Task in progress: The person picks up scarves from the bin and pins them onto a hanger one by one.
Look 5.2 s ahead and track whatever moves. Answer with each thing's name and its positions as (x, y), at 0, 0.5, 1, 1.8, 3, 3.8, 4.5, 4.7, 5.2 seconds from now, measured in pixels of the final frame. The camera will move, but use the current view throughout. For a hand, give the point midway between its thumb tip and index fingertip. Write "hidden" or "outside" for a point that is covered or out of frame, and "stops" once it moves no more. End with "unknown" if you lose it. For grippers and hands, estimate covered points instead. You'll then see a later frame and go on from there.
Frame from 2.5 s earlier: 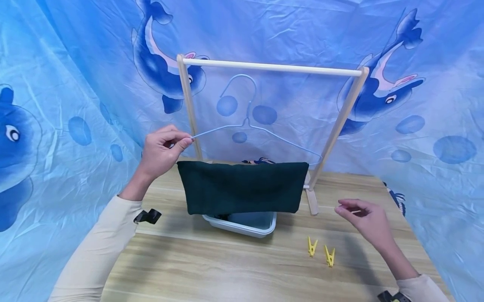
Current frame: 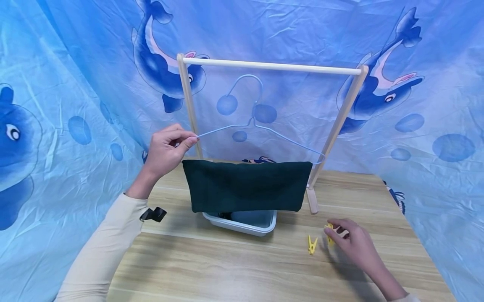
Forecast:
yellow clothespin: (330, 234) (324, 212) (308, 185) (268, 163) (207, 154) (196, 156) (193, 158) stops
right hand: (324, 228) (322, 208) (308, 184) (266, 164) (204, 149) (192, 149) (187, 153) (188, 155) (210, 151)

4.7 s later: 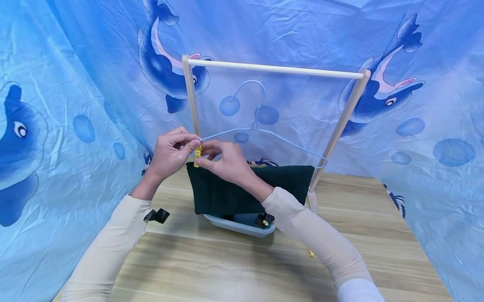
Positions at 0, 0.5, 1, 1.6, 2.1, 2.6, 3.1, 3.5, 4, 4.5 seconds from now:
yellow clothespin: (311, 253) (311, 253) (311, 253) (311, 253) (311, 253) (311, 253) (316, 243) (316, 243) (317, 245) (322, 236)
right hand: (192, 155) (214, 150) (255, 162) (293, 188) (302, 207) (309, 224) (310, 237) (307, 236) (306, 238) (311, 233)

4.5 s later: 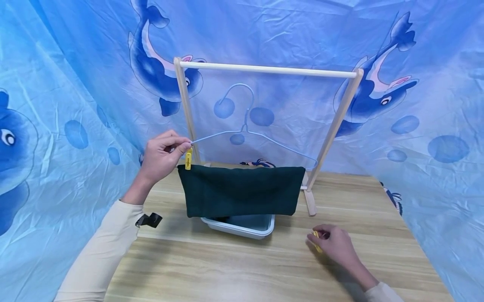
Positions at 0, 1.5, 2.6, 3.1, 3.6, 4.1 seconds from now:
yellow clothespin: (317, 241) (323, 203) (310, 167) (300, 168) (297, 171) (297, 174)
right hand: (308, 235) (324, 202) (315, 167) (305, 166) (300, 168) (299, 172)

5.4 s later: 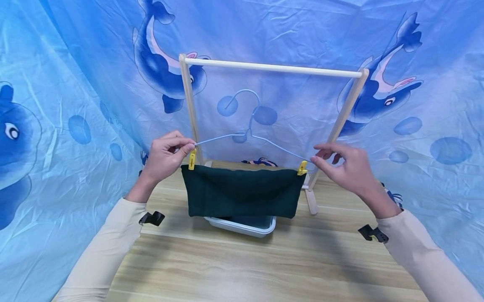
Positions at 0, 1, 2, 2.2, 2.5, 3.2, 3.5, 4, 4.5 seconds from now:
light blue wire hanger: (249, 135) (250, 136) (251, 138) (251, 139) (255, 135) (274, 123) (284, 117) (308, 102) (321, 93)
dark green scarf: (243, 193) (244, 193) (247, 197) (247, 197) (250, 196) (265, 191) (274, 188) (292, 177) (305, 169)
yellow clothespin: (192, 159) (193, 161) (194, 164) (194, 164) (197, 161) (211, 149) (219, 142) (239, 127) (256, 115)
yellow clothespin: (302, 168) (303, 170) (306, 176) (307, 176) (311, 175) (331, 171) (343, 168) (367, 162) (376, 157)
left hand: (188, 146) (189, 146) (192, 149) (193, 150) (194, 146) (181, 118) (183, 120) (189, 124) (191, 127)
right hand: (311, 155) (277, 149) (282, 152) (282, 152) (286, 150) (307, 141) (319, 137) (345, 124) (356, 116)

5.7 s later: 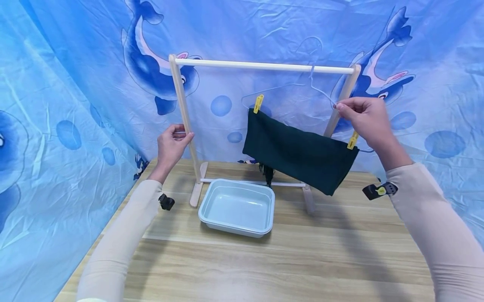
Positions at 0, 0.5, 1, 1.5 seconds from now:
light blue wire hanger: (309, 86) (303, 96) (296, 106) (292, 104)
dark green scarf: (298, 154) (293, 158) (287, 163) (283, 160)
yellow clothespin: (258, 104) (256, 111) (252, 117) (252, 114)
yellow clothespin: (353, 140) (343, 149) (335, 155) (330, 156)
right hand: (336, 104) (328, 115) (319, 123) (314, 126)

